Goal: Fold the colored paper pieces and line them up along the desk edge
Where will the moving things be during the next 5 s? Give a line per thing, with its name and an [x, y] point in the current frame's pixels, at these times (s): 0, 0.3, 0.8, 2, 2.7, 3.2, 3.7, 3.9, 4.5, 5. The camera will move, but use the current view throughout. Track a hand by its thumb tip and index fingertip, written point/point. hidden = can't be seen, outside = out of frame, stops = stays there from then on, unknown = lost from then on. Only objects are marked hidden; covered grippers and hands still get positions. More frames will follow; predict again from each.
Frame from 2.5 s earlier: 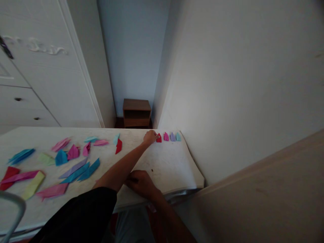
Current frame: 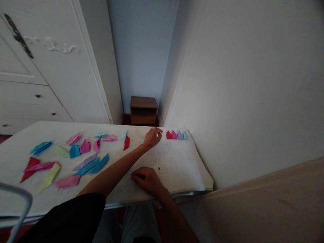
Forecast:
blue paper boat: [74, 152] [74, 152] [74, 152] [72, 154] [62, 154] [92, 161] [131, 160] [136, 154] [149, 152] [148, 152]
left hand: [159, 134]/[162, 133] [146, 152]/[147, 152] [112, 191]/[104, 202] [103, 190]/[95, 204] [105, 191]/[95, 205] [100, 185]/[97, 198] [129, 164]/[129, 166] [137, 158]/[136, 159] [145, 153]/[146, 156] [143, 152]/[145, 153]
right hand: [133, 178]/[129, 178] [132, 179]/[130, 178] [124, 180]/[123, 180] [72, 157]/[64, 150] [61, 157]/[58, 148] [96, 164]/[98, 162] [138, 158]/[136, 155] [148, 153]/[146, 145] [149, 150]/[149, 152] [147, 153]/[147, 156]

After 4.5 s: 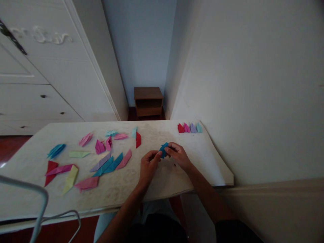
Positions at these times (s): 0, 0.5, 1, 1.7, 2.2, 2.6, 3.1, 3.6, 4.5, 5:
blue paper boat: [164, 150] [162, 151] [160, 151] [160, 151] [160, 157] [159, 157] [159, 153] [157, 159] [182, 135] [198, 131]
left hand: [161, 152]/[161, 155] [158, 151]/[159, 151] [158, 151]/[160, 151] [161, 156]/[161, 150] [165, 161]/[160, 154] [165, 161]/[159, 154] [158, 157]/[158, 155] [157, 156]/[158, 155] [161, 165]/[160, 161] [165, 170]/[168, 167]
right hand: [165, 149]/[164, 151] [162, 152]/[162, 154] [162, 152]/[162, 153] [161, 153]/[160, 152] [161, 156]/[161, 157] [161, 156]/[159, 157] [162, 155]/[161, 154] [161, 159]/[159, 159] [185, 136]/[183, 136] [201, 132]/[198, 132]

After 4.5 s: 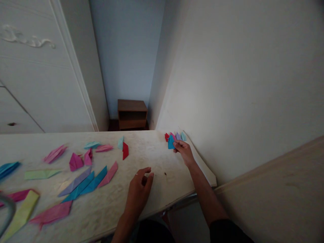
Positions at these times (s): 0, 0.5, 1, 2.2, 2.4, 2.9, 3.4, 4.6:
blue paper boat: [171, 142] [183, 139] [162, 137] stops
left hand: [153, 173]/[151, 170] [157, 179]/[159, 176] [157, 179]/[159, 176] [156, 179]/[159, 176] [156, 179]/[159, 176] [157, 179]/[159, 176] [143, 178]/[146, 177] outside/[9, 187]
right hand: [174, 143]/[171, 144] [186, 139]/[183, 140] [165, 137]/[163, 138] [156, 146]/[158, 140] [156, 146]/[159, 139] [153, 148]/[153, 142] [142, 163]/[139, 164] [142, 164]/[141, 164]

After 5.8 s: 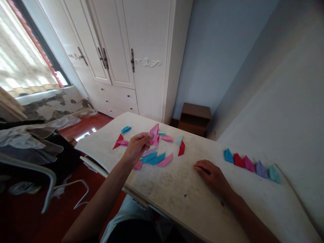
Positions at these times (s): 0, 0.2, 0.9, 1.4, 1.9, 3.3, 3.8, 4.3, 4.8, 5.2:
pink paper boat: [154, 133] [170, 145] [199, 160] [200, 161] [207, 159] [222, 153] [218, 151] stops
left hand: [154, 136]/[151, 140] [172, 152]/[168, 151] [203, 168]/[199, 167] [202, 164]/[199, 167] [210, 162]/[206, 163] [220, 160]/[220, 156] [217, 151]/[212, 150] [217, 149]/[217, 149] [218, 149]/[217, 150] [213, 156]/[214, 157]
right hand: [197, 167]/[195, 167] [198, 167]/[195, 167] [204, 167]/[199, 167] [205, 165]/[202, 169] [212, 162]/[208, 166] [224, 157]/[217, 162] [223, 154]/[220, 162] [211, 164]/[215, 172] [211, 163]/[213, 170] [210, 163]/[214, 172]

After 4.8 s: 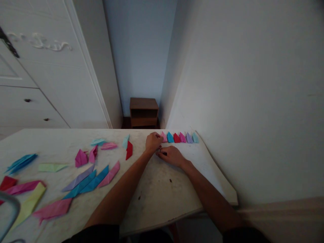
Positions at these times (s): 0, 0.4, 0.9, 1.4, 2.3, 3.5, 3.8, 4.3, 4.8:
pink paper boat: [109, 146] [109, 146] [109, 146] [109, 149] [118, 170] [177, 148] [196, 148] [200, 150] [200, 150]
left hand: [161, 138]/[161, 138] [157, 147]/[158, 148] [121, 182]/[120, 185] [111, 181]/[113, 184] [109, 181]/[117, 185] [147, 188]/[149, 185] [149, 188]/[149, 183] stops
right hand: [157, 154]/[160, 158] [156, 154]/[162, 159] [138, 162]/[143, 166] [111, 150]/[114, 148] [129, 166]/[126, 165] [177, 147]/[176, 150] [197, 145]/[194, 148] [203, 148]/[200, 147] [200, 150]/[195, 147]

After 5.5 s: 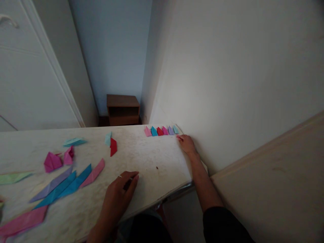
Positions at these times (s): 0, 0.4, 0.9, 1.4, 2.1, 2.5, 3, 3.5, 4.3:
long magenta folded paper: outside outside outside outside outside outside [3, 197] stops
left hand: [138, 177]/[139, 175] [138, 177]/[139, 175] [134, 179]/[139, 178] [34, 192]/[46, 186] outside outside outside outside outside
right hand: [179, 138]/[177, 137] [180, 137]/[178, 135] [135, 165]/[132, 167] [132, 181]/[131, 181] [132, 186]/[131, 183] [131, 185]/[131, 183] [131, 186]/[131, 183] [129, 186]/[131, 184] [129, 185]/[130, 182]

